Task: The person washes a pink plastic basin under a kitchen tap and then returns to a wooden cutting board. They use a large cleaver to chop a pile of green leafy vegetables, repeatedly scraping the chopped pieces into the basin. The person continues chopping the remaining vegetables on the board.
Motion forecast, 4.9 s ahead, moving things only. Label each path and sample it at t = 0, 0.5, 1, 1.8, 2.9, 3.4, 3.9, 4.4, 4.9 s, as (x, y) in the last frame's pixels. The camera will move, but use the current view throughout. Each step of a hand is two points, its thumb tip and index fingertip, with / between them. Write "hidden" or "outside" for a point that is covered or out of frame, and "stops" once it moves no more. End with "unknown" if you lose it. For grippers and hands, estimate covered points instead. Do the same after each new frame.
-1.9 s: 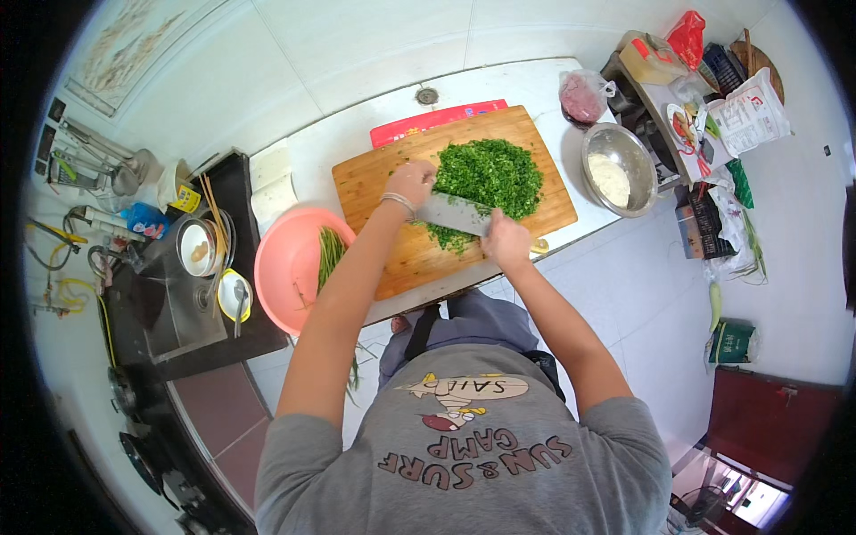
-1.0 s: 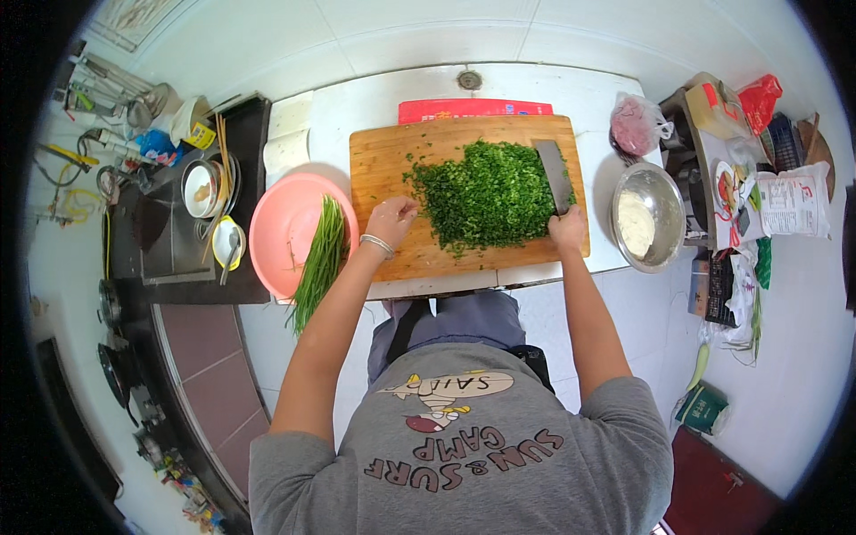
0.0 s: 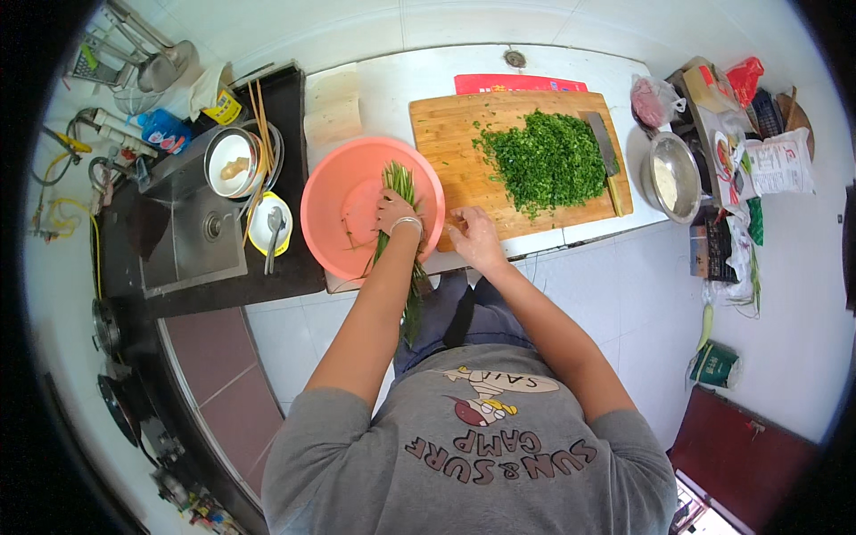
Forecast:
bunch of long green chives: (401, 238) (365, 239) (324, 230) (301, 235) (299, 222) (405, 228) (435, 226) (439, 219) (513, 181)
left hand: (415, 211)/(379, 192) (380, 195)/(368, 180) (345, 191)/(339, 157) (328, 211)/(317, 173) (320, 202)/(316, 165) (420, 187)/(398, 163) (450, 195)/(428, 170) (369, 175)/(371, 162) (377, 189)/(378, 182)
right hand: (452, 227)/(457, 213) (448, 229)/(453, 219) (411, 213)/(417, 203) (379, 217)/(386, 211) (395, 192)/(395, 192) (412, 171)/(399, 167) (431, 185)/(427, 180) (440, 171)/(437, 172) (519, 126)/(517, 128)

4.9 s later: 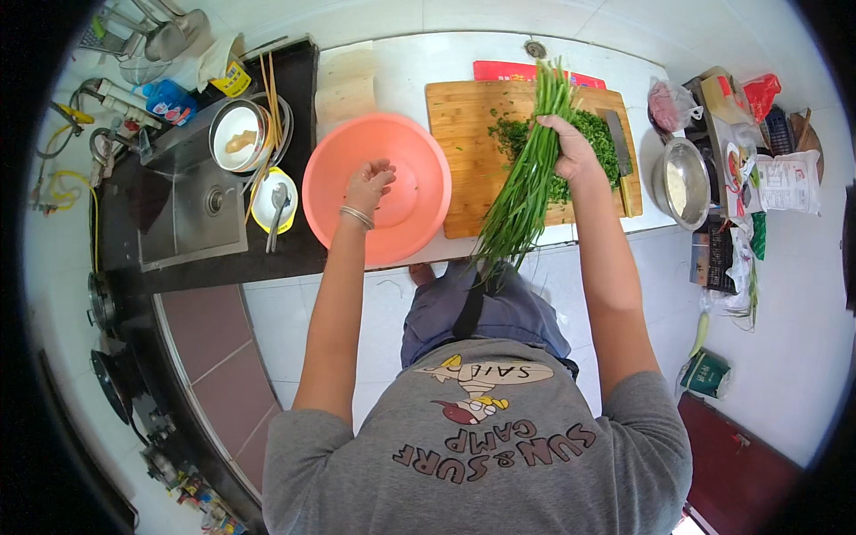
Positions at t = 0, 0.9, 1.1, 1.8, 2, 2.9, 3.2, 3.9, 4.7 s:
pink plastic basin: (377, 187) (377, 187) (377, 187) (394, 165) (393, 150) (172, 252) (159, 264) (155, 220) (158, 207)
bunch of long green chives: (532, 174) (477, 178) (474, 171) stops
left hand: (388, 171)/(389, 164) (438, 183)/(434, 175) (434, 180)/(430, 169) (339, 215)/(324, 207) (331, 205)/(316, 202) (165, 306)/(169, 308) (154, 305)/(158, 306) (144, 260)/(147, 257) (144, 232)/(144, 229)
right hand: (540, 118)/(537, 120) (478, 143)/(502, 138) (487, 140)/(508, 132) (467, 187)/(462, 181) (483, 174)/(478, 167) (221, 228)/(226, 225) (179, 226)/(196, 217) (153, 137)/(153, 127) (166, 237)/(167, 223)

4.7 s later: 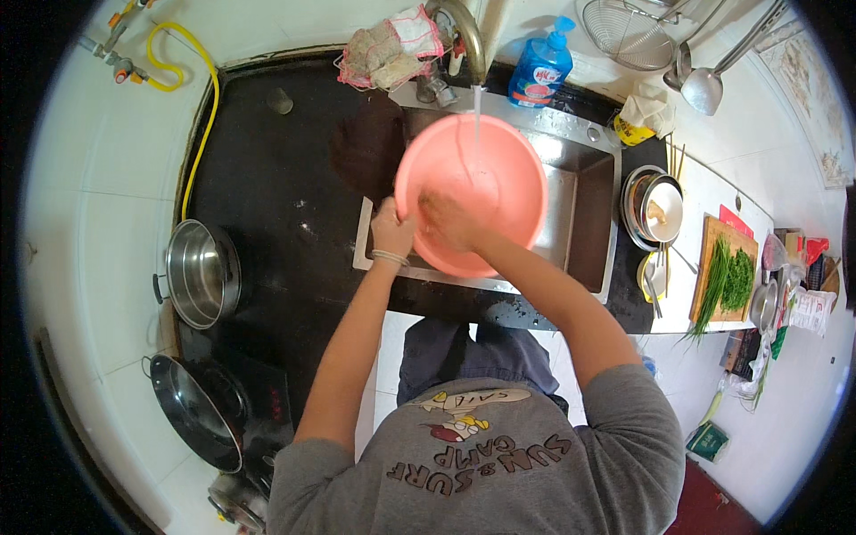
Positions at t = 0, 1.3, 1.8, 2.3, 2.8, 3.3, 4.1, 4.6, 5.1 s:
pink plastic basin: (471, 195) (437, 192) (382, 194) (444, 203) (475, 198) (474, 200) (465, 207) (469, 204) (482, 213)
left hand: (407, 213)/(404, 208) (394, 210)/(381, 209) (398, 204)/(381, 196) (417, 200)/(397, 197) (418, 215)/(407, 220) (407, 208)/(403, 212) (399, 208)/(391, 215) (399, 205)/(394, 212) (408, 203)/(404, 212)
right hand: (434, 233)/(426, 210) (485, 200)/(487, 204) (463, 152)/(463, 166) (465, 143)/(467, 145) (441, 189)/(451, 161) (444, 195)/(449, 166) (462, 198)/(450, 190) (443, 232)/(432, 217) (459, 213)/(440, 205)

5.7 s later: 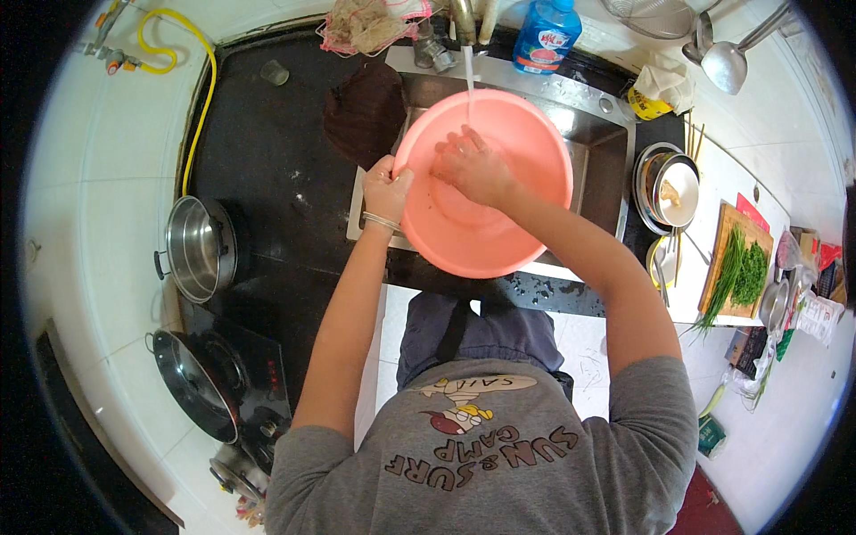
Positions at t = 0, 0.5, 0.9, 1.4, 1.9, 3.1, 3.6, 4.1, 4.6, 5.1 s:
pink plastic basin: (483, 183) (475, 172) (483, 179) (483, 175) (478, 169) (479, 178) (532, 162) (520, 181) (476, 174) (479, 164)
left hand: (406, 171)/(401, 181) (401, 165)/(394, 176) (409, 167)/(400, 178) (407, 164)/(403, 175) (403, 161)/(401, 170) (428, 152)/(419, 163) (481, 111)/(475, 127) (459, 123)/(455, 139) (451, 97)/(456, 110) (459, 131)/(465, 122)
right hand: (448, 186)/(440, 178) (467, 211)/(449, 204) (466, 207)/(445, 201) (472, 212)/(453, 207) (490, 188)/(482, 168) (486, 92)/(477, 96) (480, 130)/(458, 124) (504, 141)/(535, 126) (501, 209)/(505, 194) (523, 186)/(547, 190)

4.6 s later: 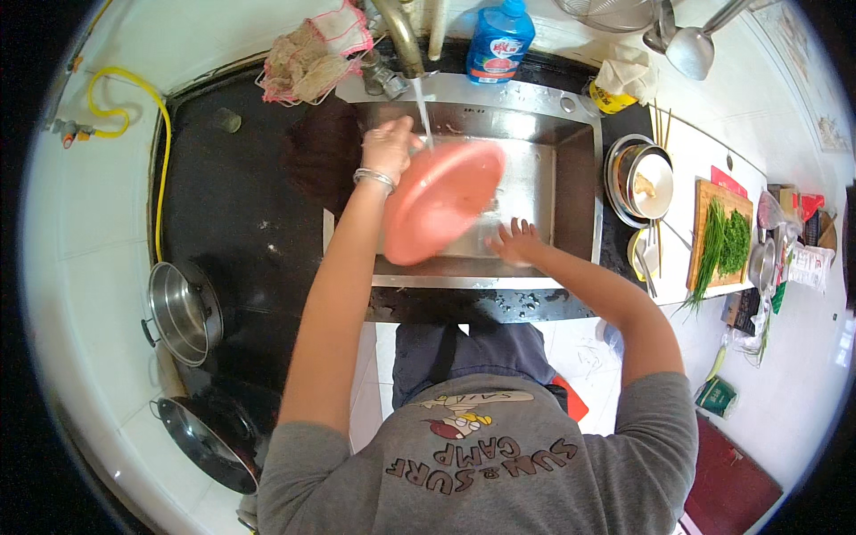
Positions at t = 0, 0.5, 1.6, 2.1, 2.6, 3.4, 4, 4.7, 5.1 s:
pink plastic basin: (443, 201) (445, 186) (507, 174) (452, 171) (453, 161) (490, 172) (458, 176) (469, 195) (424, 187)
left hand: (406, 123)/(413, 137) (419, 155)/(425, 145) (442, 157)/(441, 148) (387, 165)/(388, 148) (385, 156)/(385, 140) (425, 153)/(425, 131) (404, 191)/(404, 179) (404, 213)/(407, 206) (360, 212)/(362, 207)
right hand: (473, 231)/(476, 211) (493, 198)/(518, 197) (561, 225)/(568, 237) (516, 203)/(526, 212) (524, 198)/(530, 200) (557, 227)/(559, 222) (496, 188)/(509, 169) (479, 198)/(486, 168) (417, 237)/(409, 219)

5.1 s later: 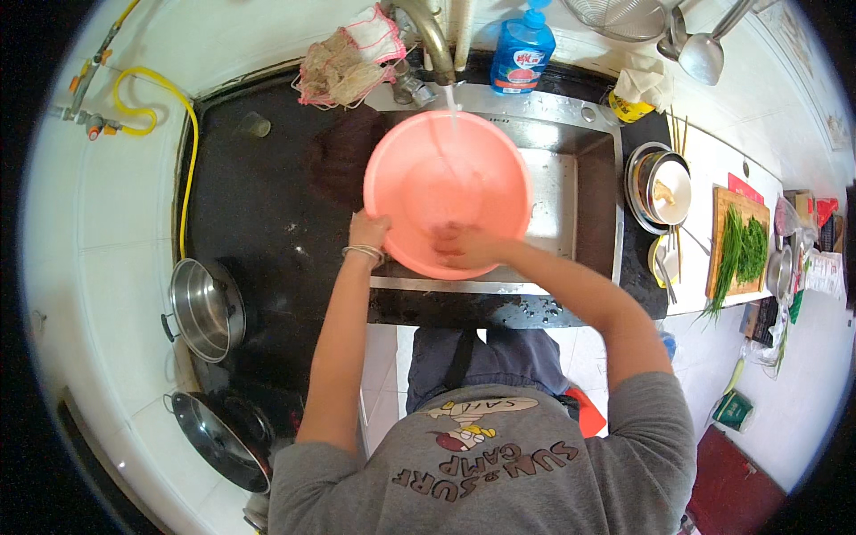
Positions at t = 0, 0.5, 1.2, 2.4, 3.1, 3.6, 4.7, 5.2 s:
pink plastic basin: (448, 194) (421, 215) (453, 194) (766, 275) (750, 264) (763, 237) (743, 206) (694, 234)
left hand: (387, 219)/(388, 214) (358, 234)/(352, 221) (439, 240)/(478, 257) (737, 297)/(737, 261) (736, 293)/(727, 272) (752, 263)/(744, 245) (739, 247)/(728, 236) (693, 274)/(678, 269)
right hand: (442, 243)/(434, 226) (440, 70)/(438, 71) (545, 229)/(549, 224) (728, 317)/(728, 311) (741, 303)/(739, 296) (758, 282)/(760, 276) (768, 269)/(773, 257) (766, 273)/(769, 261)

